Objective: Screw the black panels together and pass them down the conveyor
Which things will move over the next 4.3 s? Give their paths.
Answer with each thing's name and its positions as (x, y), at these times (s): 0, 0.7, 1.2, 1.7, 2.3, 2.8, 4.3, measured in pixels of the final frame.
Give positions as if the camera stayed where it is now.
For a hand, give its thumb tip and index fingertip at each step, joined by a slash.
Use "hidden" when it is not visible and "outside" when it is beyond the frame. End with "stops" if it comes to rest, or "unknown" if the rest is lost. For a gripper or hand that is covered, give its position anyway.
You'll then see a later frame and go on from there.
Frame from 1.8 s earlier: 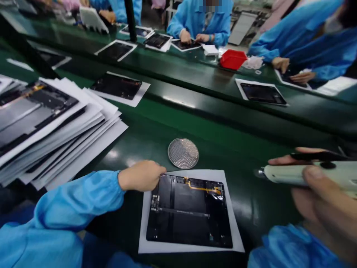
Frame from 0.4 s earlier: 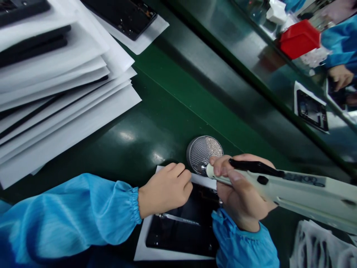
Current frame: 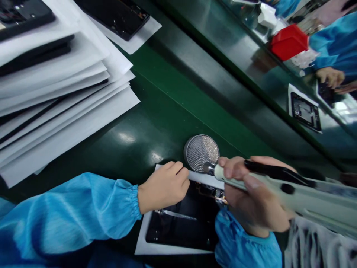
white electric screwdriver: (293, 197) (324, 235) (331, 242) (333, 243) outside outside outside
black panel on white sheet: (184, 216) (184, 216) (184, 216) (184, 216) (184, 213) (183, 210) (181, 205)
left hand: (184, 179)/(180, 182) (189, 181)/(189, 178) (194, 186)/(187, 184) (191, 186)/(189, 183) (188, 176)/(186, 177) (184, 175)/(184, 176) (184, 172)/(181, 174)
right hand: (246, 176)/(259, 160) (254, 198)/(271, 187) (238, 194)/(257, 189) (242, 196)/(261, 189) (262, 200)/(285, 196) (265, 205)/(287, 198) (270, 207)/(280, 198)

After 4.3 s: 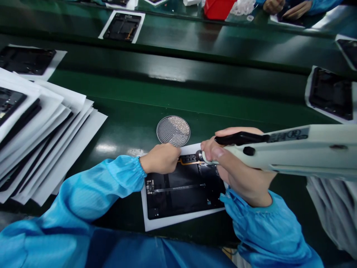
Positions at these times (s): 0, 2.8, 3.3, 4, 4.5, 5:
white electric screwdriver: (284, 153) hidden hidden (252, 152) (232, 149) (227, 149)
left hand: (174, 158)/(174, 161) (152, 80)/(156, 64) (143, 86)/(143, 83) (172, 162)/(172, 162) (180, 163)/(178, 163) (180, 167)/(180, 164)

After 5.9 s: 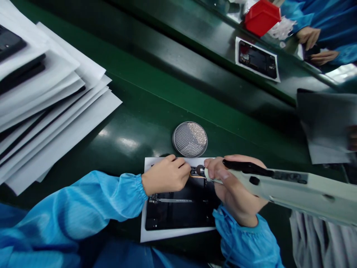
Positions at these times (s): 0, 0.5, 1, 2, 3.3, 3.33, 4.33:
white electric screwdriver: (284, 189) (287, 190) (281, 189) (286, 192) (270, 172) (270, 171) (264, 188)
left hand: (187, 173)/(181, 174) (186, 180)/(183, 175) (193, 185)/(189, 174) (193, 190)/(192, 172) (190, 201)/(191, 178) (190, 200)/(190, 178) (185, 187)/(185, 171)
right hand: (219, 169)/(231, 160) (218, 170)/(229, 160) (217, 170)/(227, 160) (225, 173)/(238, 161) (215, 155)/(225, 148) (216, 155)/(226, 147) (206, 170)/(214, 162)

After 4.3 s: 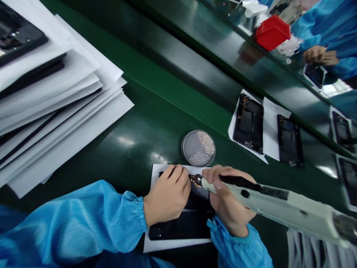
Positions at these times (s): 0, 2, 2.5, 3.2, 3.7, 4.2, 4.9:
white electric screwdriver: (273, 205) outside outside (340, 187) (266, 163) (275, 173) (292, 209)
black panel on white sheet: (249, 124) (241, 105) (280, 124) (188, 211) (183, 212) stops
left hand: (188, 193)/(188, 177) (228, 103)/(221, 101) (237, 117)/(235, 101) (170, 179)/(174, 176) (180, 178)/(174, 182) (182, 178)/(178, 181) (190, 180)/(185, 178)
right hand: (213, 180)/(223, 174) outside unknown

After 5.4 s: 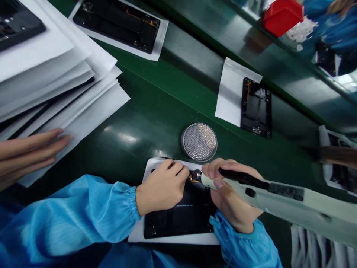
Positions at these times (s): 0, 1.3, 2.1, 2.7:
white electric screwdriver: (282, 201) (288, 194) (282, 194) (280, 203)
left hand: (185, 182)/(183, 178) (189, 197)/(191, 185) (187, 198)/(187, 180) (186, 193)/(187, 173)
right hand: (214, 178)/(224, 168) (222, 167)/(234, 162) (223, 169)/(236, 161) (220, 177)/(234, 168)

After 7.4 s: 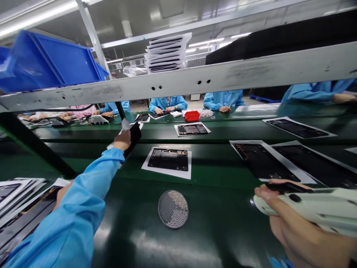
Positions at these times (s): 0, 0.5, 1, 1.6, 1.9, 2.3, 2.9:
white electric screwdriver: hidden (343, 233) (220, 207) (186, 195) (186, 195) (187, 198) (196, 228)
black panel on white sheet: (132, 140) outside outside outside outside outside outside
left hand: (134, 140)/(133, 134) (127, 195)/(136, 190) (173, 256)/(178, 254) (170, 256)/(173, 260) (171, 257)/(174, 259) (171, 251)/(174, 261) (182, 251)/(184, 255)

